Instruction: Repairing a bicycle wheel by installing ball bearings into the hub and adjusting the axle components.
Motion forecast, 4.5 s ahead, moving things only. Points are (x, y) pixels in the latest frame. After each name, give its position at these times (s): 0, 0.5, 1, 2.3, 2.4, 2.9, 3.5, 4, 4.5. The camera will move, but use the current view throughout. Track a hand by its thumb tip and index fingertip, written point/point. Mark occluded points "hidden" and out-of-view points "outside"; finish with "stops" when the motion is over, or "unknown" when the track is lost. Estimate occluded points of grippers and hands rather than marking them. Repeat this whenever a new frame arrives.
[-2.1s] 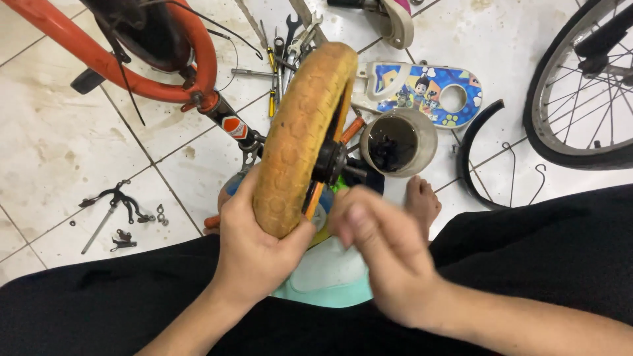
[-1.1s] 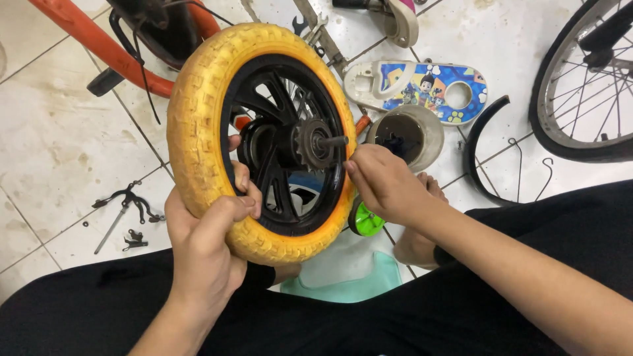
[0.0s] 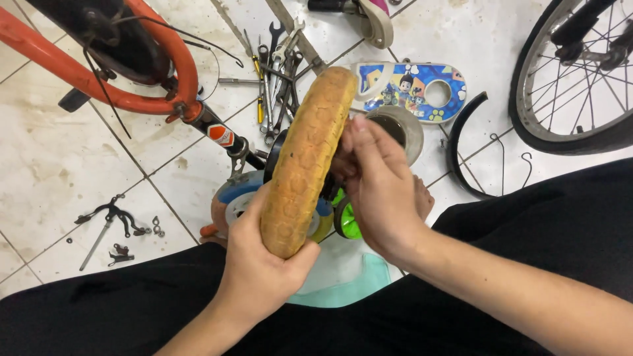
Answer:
small bicycle wheel with yellow tire: (309, 163) (329, 163) (309, 173) (295, 179) (296, 181) (301, 185) stops
left hand: (306, 241)/(299, 183) (314, 252)/(308, 200) (290, 263)/(288, 216) (279, 271)/(276, 230) (277, 273)/(274, 223) (278, 281)/(268, 223) (277, 278)/(271, 226) (276, 276)/(274, 223) (277, 275)/(273, 217)
right hand: (359, 126)/(348, 151) (447, 71)/(434, 94) (389, 98)/(366, 122) (372, 178)/(352, 158) (355, 194)/(340, 172) (360, 181)/(343, 172) (343, 190)/(329, 182) (333, 204)/(336, 204) (343, 175)/(329, 180)

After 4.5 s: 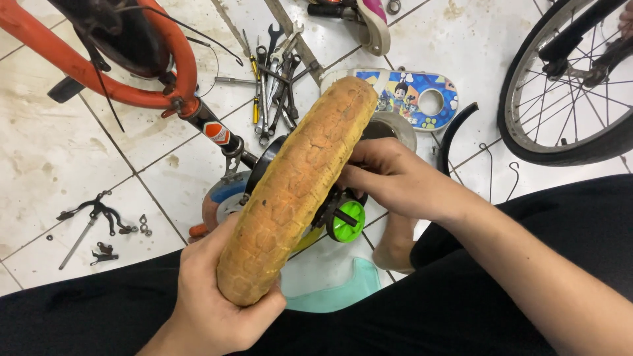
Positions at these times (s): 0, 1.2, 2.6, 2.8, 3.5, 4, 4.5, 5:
small bicycle wheel with yellow tire: (297, 191) (287, 188) (268, 182) (258, 178) (279, 183) (283, 188) (283, 188) (278, 182)
left hand: (274, 282)/(272, 221) (273, 276)/(275, 232) (242, 271)/(243, 234) (224, 272)/(227, 216) (242, 284)/(258, 217) (252, 287)/(260, 226) (258, 286)/(257, 217) (255, 280)/(259, 213)
right hand: (343, 179)/(327, 184) (326, 198)/(318, 189) (339, 192)/(320, 161) (335, 191)/(318, 177) (339, 181)/(324, 184) (347, 178)/(339, 183) (347, 177)/(344, 178) (338, 177)/(336, 183)

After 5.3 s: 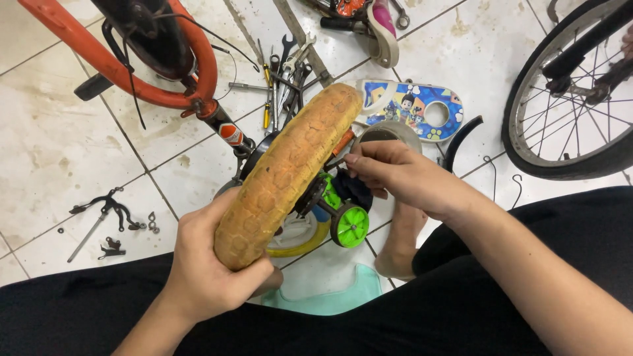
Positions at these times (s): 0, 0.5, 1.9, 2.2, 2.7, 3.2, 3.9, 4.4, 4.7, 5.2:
small bicycle wheel with yellow tire: (289, 177) (286, 173) (302, 178) (296, 180) (288, 177) (288, 175) (280, 173) (290, 177) (293, 178) (305, 182)
left hand: (265, 264)/(270, 210) (260, 253)/(267, 206) (279, 272)/(273, 216) (277, 271)/(269, 206) (274, 265)/(271, 213) (276, 270)/(272, 205) (270, 255)/(268, 204) (281, 263)/(276, 212) (282, 266)/(283, 212) (283, 261)/(280, 208)
right hand: (352, 158)/(351, 182) (324, 217)/(358, 207) (320, 205)/(316, 197) (315, 221)/(326, 172) (319, 196)/(324, 193) (311, 209)/(334, 161) (319, 218)/(336, 233) (366, 136)/(353, 148) (376, 120)/(381, 148) (388, 111)/(386, 131)

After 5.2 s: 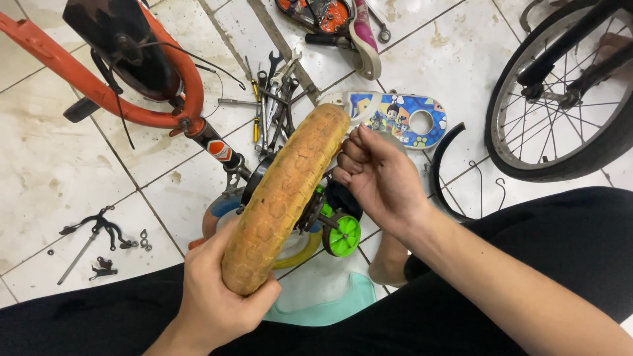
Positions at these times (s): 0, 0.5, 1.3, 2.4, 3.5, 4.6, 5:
left hand: (267, 277)/(262, 224) (260, 287)/(260, 241) (259, 284)/(259, 238) (292, 276)/(271, 236) (284, 277)/(270, 232) stops
right hand: (363, 126)/(362, 145) (374, 123)/(377, 141) (329, 189)/(333, 183) (335, 182)/(344, 177) (334, 182)/(340, 176) (315, 180)/(324, 180) (321, 174)/(324, 180)

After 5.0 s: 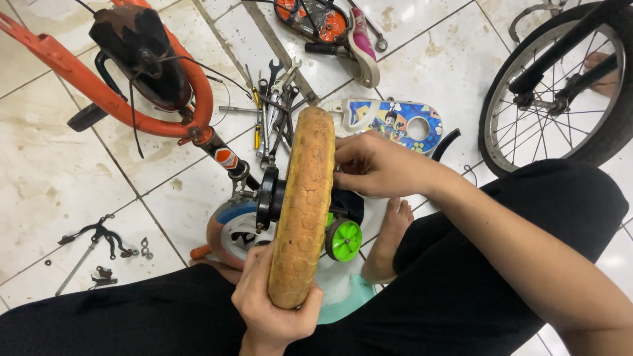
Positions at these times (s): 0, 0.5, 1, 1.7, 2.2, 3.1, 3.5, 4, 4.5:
small bicycle wheel with yellow tire: (303, 208) (301, 207) (304, 208) (296, 202) (259, 199) (295, 214) (279, 211) (276, 209) (288, 203)
left hand: (307, 285)/(292, 244) (305, 284)/(290, 245) (308, 286)/(291, 242) (306, 281)/(287, 245) (279, 275)/(263, 252) (295, 292)/(281, 257) (287, 293)/(269, 248) (287, 285)/(259, 245) (302, 279)/(273, 246)
right hand: (338, 181)/(341, 187) (334, 197)/(321, 188) (336, 236)/(354, 209) (335, 228)/(346, 211) (360, 201)/(379, 200) (346, 131)/(386, 156) (338, 186)/(341, 181) (336, 203)/(340, 202) (325, 229)/(340, 239)

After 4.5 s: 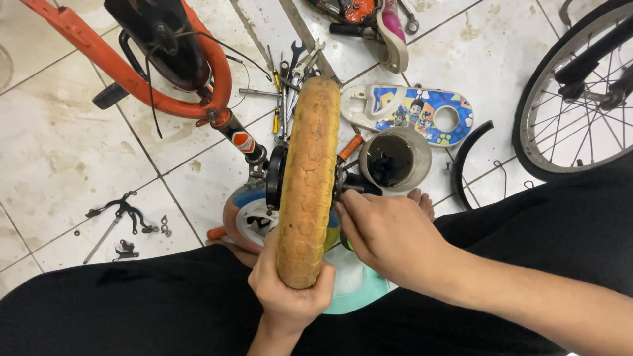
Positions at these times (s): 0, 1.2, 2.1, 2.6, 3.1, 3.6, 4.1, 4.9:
small bicycle wheel with yellow tire: (309, 183) (308, 201) (309, 192) (313, 187) (317, 186) (307, 189) (299, 191) (297, 194)
left hand: (318, 260)/(291, 225) (313, 299)/(281, 248) (314, 269)/(292, 232) (314, 263)/(306, 236) (315, 258)/(307, 231) (305, 261)/(295, 229) (300, 261)/(287, 219) (292, 264)/(287, 235)
right hand: (345, 212)/(359, 223) (404, 115)/(396, 114) (407, 142)/(400, 141) (451, 152)/(436, 145) (457, 159)/(443, 149) (422, 139)/(421, 140) (408, 124)/(404, 121) (420, 177)/(413, 176)

